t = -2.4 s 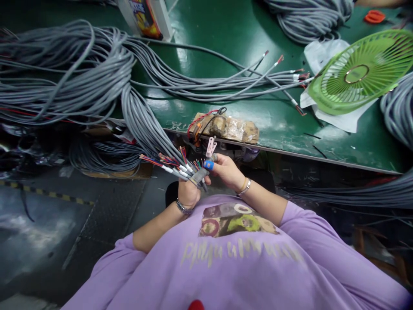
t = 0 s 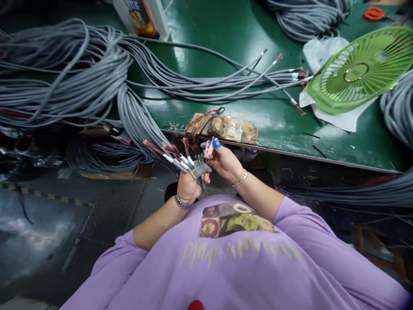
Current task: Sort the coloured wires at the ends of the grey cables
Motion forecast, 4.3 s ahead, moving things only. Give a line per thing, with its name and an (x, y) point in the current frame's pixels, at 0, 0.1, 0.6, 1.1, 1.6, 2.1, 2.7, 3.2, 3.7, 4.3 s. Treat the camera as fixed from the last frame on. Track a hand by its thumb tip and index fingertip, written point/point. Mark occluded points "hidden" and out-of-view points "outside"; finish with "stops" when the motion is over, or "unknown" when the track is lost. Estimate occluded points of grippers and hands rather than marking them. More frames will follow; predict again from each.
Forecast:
right hand: (214, 135)/(206, 147) (214, 136)/(206, 148) (212, 140)/(206, 148) (217, 133)/(205, 148) (215, 134)/(203, 145) (215, 137)/(206, 146) (216, 134)/(205, 146) (210, 166)/(211, 167) (209, 164)/(211, 167) (214, 140)/(209, 154)

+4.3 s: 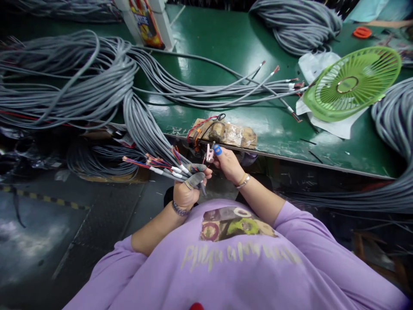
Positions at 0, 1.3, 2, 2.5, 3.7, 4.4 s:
bundle of grey cables: (148, 138) (150, 143) (151, 149) (146, 154) (147, 141) (148, 139)
left hand: (204, 173)/(202, 168) (212, 177)/(214, 175) (218, 195)/(216, 188) (171, 190)/(184, 191) (206, 180)/(204, 183) (202, 176)/(200, 182)
right hand: (215, 144)/(210, 157) (232, 166)/(229, 164) (209, 184)/(213, 180) (229, 179)/(229, 178) (202, 177)/(209, 174) (200, 174)/(204, 174)

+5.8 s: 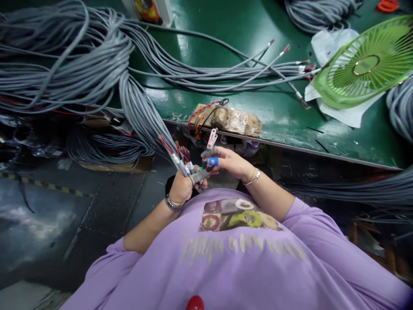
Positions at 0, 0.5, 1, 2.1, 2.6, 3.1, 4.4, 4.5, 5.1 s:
left hand: (207, 172)/(204, 179) (211, 177)/(206, 185) (210, 177)/(205, 185) (213, 160)/(210, 166) (211, 163)/(209, 169) (211, 159)/(208, 166) (212, 160)/(210, 166) (212, 159)/(210, 164) (211, 156)/(209, 162)
right hand: (208, 163)/(205, 158) (205, 169)/(206, 168) (204, 164)/(203, 163) (220, 123)/(206, 138) (221, 124)/(208, 139) (217, 131)/(210, 141) (217, 131)/(210, 142) (219, 129)/(209, 142) (220, 124)/(206, 136)

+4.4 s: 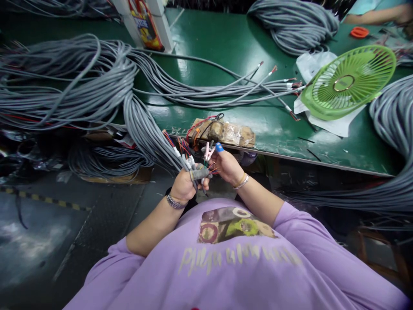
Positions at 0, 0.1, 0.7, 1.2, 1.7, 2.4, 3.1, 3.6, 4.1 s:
right hand: (214, 143)/(207, 153) (216, 141)/(207, 153) (217, 137)/(204, 148) (213, 144)/(207, 151) (215, 137)/(204, 149) (214, 142)/(206, 151) (216, 136)/(202, 147) (220, 137)/(206, 151) (212, 143)/(206, 151)

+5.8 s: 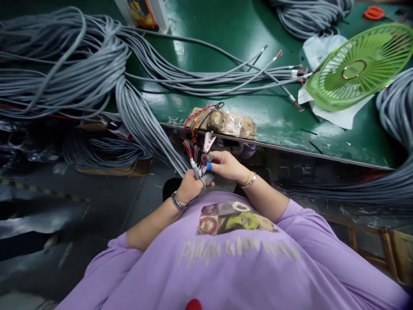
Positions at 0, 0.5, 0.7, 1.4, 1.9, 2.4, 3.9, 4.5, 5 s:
left hand: (214, 176)/(212, 179) (206, 160)/(209, 166) (206, 158)/(208, 164) (206, 161)/(207, 168) (204, 157)/(206, 162) (205, 157)/(206, 162) (210, 166)/(209, 170) (206, 168)/(204, 171) (204, 167)/(203, 170)
right hand: (202, 166)/(206, 167) (215, 131)/(208, 147) (214, 133)/(210, 148) (221, 127)/(205, 143) (212, 135)/(205, 146) (214, 130)/(203, 142) (207, 161)/(211, 162) (200, 161)/(207, 163) (197, 164)/(205, 163)

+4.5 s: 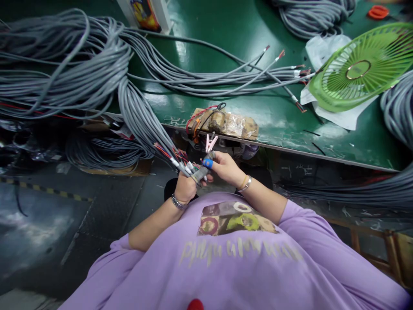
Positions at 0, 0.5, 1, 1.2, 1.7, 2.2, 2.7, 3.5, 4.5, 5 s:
bundle of grey cables: (146, 127) (144, 127) (143, 126) (144, 126) (146, 125) (145, 134) (145, 136) (145, 129) (167, 142) hidden
right hand: (202, 162)/(208, 164) (199, 164)/(207, 164) (208, 161)/(211, 163) (200, 164)/(208, 164) (203, 165)/(210, 164) (204, 166)/(209, 168) (212, 157)/(217, 162) (210, 160)/(211, 162) (198, 166)/(203, 163) (199, 167)/(204, 160)

